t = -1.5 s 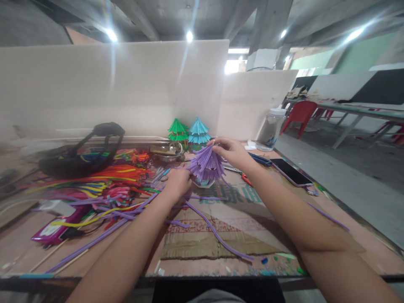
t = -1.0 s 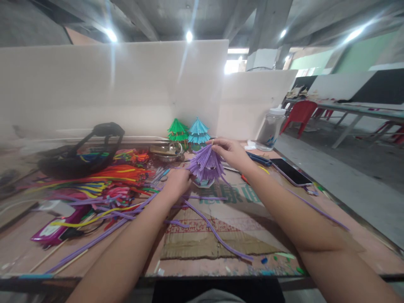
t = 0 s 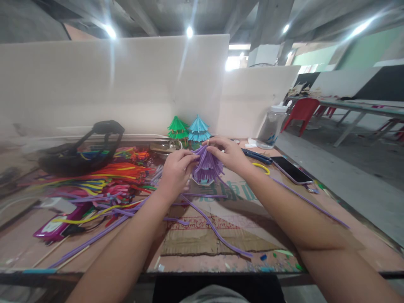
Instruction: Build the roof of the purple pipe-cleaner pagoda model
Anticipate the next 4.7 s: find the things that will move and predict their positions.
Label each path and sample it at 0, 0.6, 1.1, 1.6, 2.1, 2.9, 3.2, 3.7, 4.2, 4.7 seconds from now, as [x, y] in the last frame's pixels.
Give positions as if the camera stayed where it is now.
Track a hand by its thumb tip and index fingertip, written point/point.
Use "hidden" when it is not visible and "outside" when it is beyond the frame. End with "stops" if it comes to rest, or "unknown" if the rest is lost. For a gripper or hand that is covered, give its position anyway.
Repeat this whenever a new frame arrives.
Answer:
left hand: [197, 161]/[199, 158] [192, 151]/[191, 157] [188, 155]/[189, 155] [192, 156]/[193, 156] [195, 159]/[193, 165] [186, 151]/[188, 154] [188, 153]/[187, 156] [184, 159]/[183, 155] [193, 177]/[195, 177] [192, 174]/[192, 176]

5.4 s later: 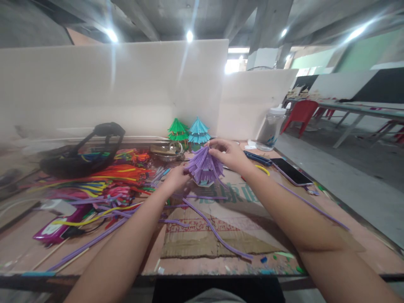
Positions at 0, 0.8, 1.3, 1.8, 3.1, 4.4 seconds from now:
left hand: [193, 176]/[194, 176] [192, 176]/[193, 176] [191, 174]/[191, 177] [182, 165]/[180, 170] [192, 158]/[192, 166] [189, 182]/[189, 182]
right hand: [209, 151]/[206, 148] [212, 146]/[206, 146] [213, 146]/[209, 144] [215, 154]/[204, 145] [205, 159]/[197, 152] [217, 152]/[213, 154]

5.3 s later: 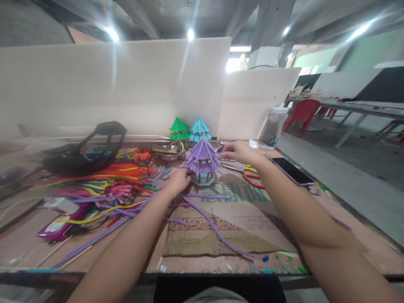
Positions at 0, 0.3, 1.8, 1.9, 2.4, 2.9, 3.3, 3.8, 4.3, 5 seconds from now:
right hand: [222, 155]/[224, 158] [233, 130]/[235, 137] [208, 147]/[209, 151] [207, 151]/[208, 154] [209, 157]/[204, 159] [208, 158]/[201, 161] [209, 151]/[210, 155] [204, 158]/[204, 161] [201, 168]/[193, 163] [253, 179]/[260, 190]

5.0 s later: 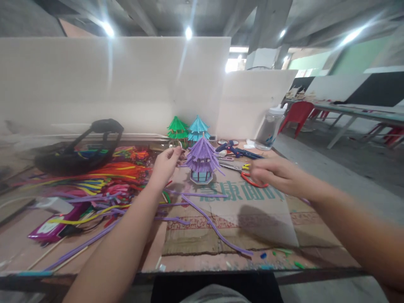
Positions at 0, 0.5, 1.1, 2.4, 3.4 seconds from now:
left hand: [183, 147]/[185, 154] [188, 176]/[188, 173] [194, 176]/[195, 178] [193, 176]/[193, 179] [195, 176]/[192, 179]

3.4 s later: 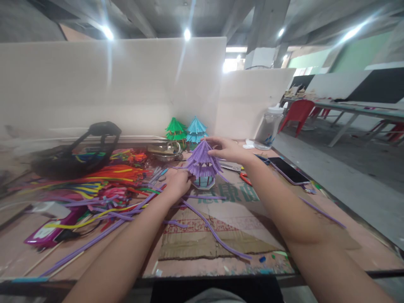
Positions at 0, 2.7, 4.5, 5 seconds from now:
purple pipe-cleaner pagoda: [203, 164] [198, 168] [192, 155] [199, 162]
scissors with red and yellow handles: [241, 173] [241, 173] [244, 180] [238, 182]
left hand: [193, 177]/[190, 180] [188, 176]/[192, 173] [175, 161]/[177, 164] [183, 164]/[182, 166]
right hand: [207, 152]/[201, 142] [221, 154]/[219, 153] [246, 187]/[234, 182] [240, 191]/[233, 188]

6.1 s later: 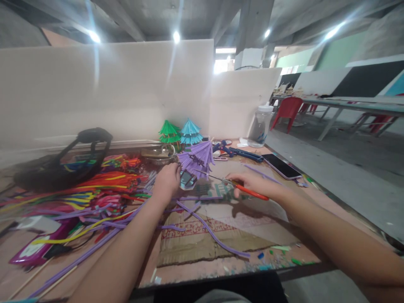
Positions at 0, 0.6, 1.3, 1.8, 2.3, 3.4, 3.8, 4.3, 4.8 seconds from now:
left hand: [180, 168]/[179, 171] [187, 176]/[185, 177] [190, 177]/[186, 179] [190, 178]/[188, 179] [190, 178]/[188, 179] [185, 176]/[182, 178] stops
right hand: [239, 193]/[226, 189] [239, 188]/[231, 183] [205, 162]/[204, 157] [208, 160]/[206, 158] [209, 158]/[206, 159] [212, 164]/[211, 164] [211, 167]/[212, 169] [204, 163]/[204, 158] [206, 159]/[208, 161]

